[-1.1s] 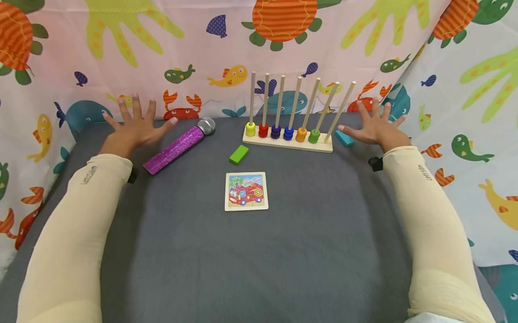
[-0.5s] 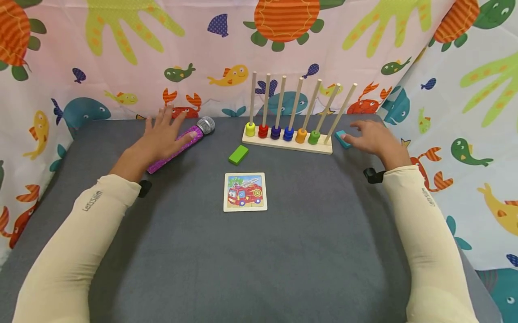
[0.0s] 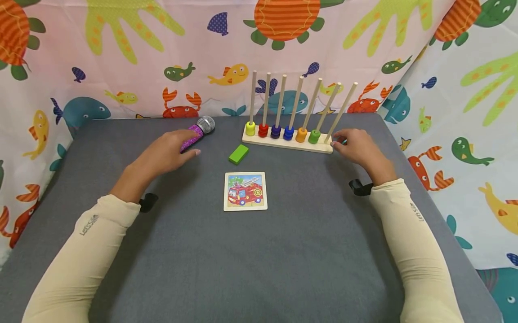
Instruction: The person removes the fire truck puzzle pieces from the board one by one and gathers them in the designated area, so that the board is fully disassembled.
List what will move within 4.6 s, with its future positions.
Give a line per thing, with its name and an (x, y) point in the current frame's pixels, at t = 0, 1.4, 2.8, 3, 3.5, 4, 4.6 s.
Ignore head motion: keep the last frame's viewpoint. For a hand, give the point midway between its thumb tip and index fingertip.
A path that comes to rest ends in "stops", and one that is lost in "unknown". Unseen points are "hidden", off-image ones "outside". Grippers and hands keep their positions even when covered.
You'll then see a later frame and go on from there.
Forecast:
left hand: (202, 146) (241, 207) (242, 204) stops
right hand: (333, 142) (263, 172) (241, 175) (239, 175) stops

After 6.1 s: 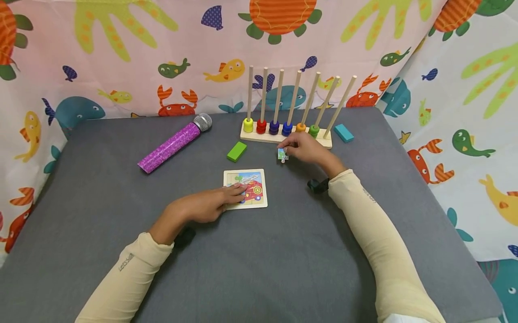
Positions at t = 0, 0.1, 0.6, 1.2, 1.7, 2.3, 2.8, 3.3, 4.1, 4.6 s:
right hand: (284, 149) (284, 150) (281, 153) (279, 151) (269, 157) (253, 166) (245, 170) (244, 171) (239, 175) (236, 176)

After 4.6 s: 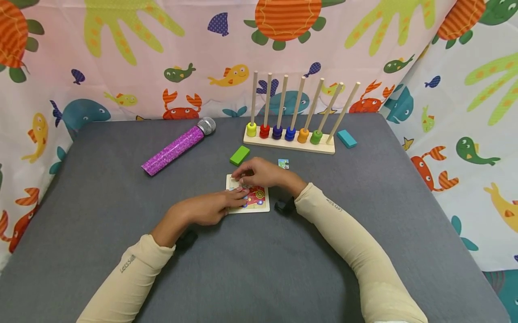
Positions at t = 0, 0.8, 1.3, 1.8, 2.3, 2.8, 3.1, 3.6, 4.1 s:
puzzle piece with sky and green tab: (244, 181) (247, 176) (246, 178) (245, 179) (244, 179) (248, 177) (255, 174) (272, 169) (281, 167)
right hand: (239, 180) (242, 177) (242, 179) (246, 176) (247, 176) (250, 173) (257, 168) (272, 164) (283, 162)

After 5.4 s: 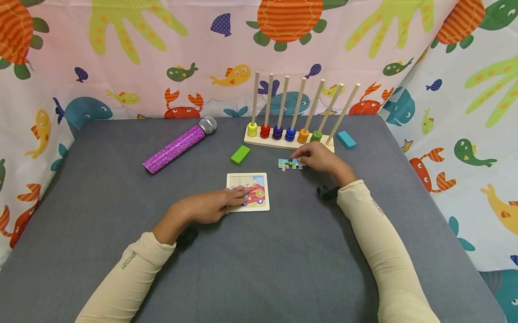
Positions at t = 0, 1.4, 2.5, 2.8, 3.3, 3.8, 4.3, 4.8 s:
right hand: (297, 159) (281, 163) (256, 178) (255, 180) (254, 180) (253, 179) (251, 180) (254, 175)

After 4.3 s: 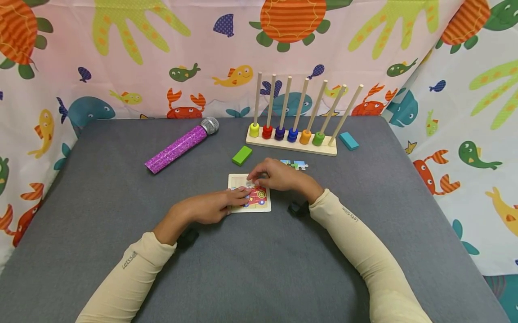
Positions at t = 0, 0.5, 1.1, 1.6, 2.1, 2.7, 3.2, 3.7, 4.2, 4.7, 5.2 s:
puzzle piece with sky and red tab: (260, 179) (259, 178) (261, 178) (262, 177) (271, 174) (286, 164) (298, 165) (308, 165) (313, 167) stops
right hand: (253, 181) (256, 176) (260, 176) (260, 175) (270, 169) (286, 159) (298, 161) (308, 161) (313, 163) stops

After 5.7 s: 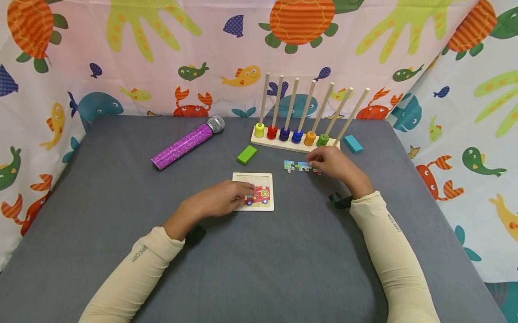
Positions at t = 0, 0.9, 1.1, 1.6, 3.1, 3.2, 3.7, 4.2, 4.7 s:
left hand: (253, 197) (244, 187) stops
right hand: (309, 162) (278, 173) (270, 175) (258, 180) (248, 183) stops

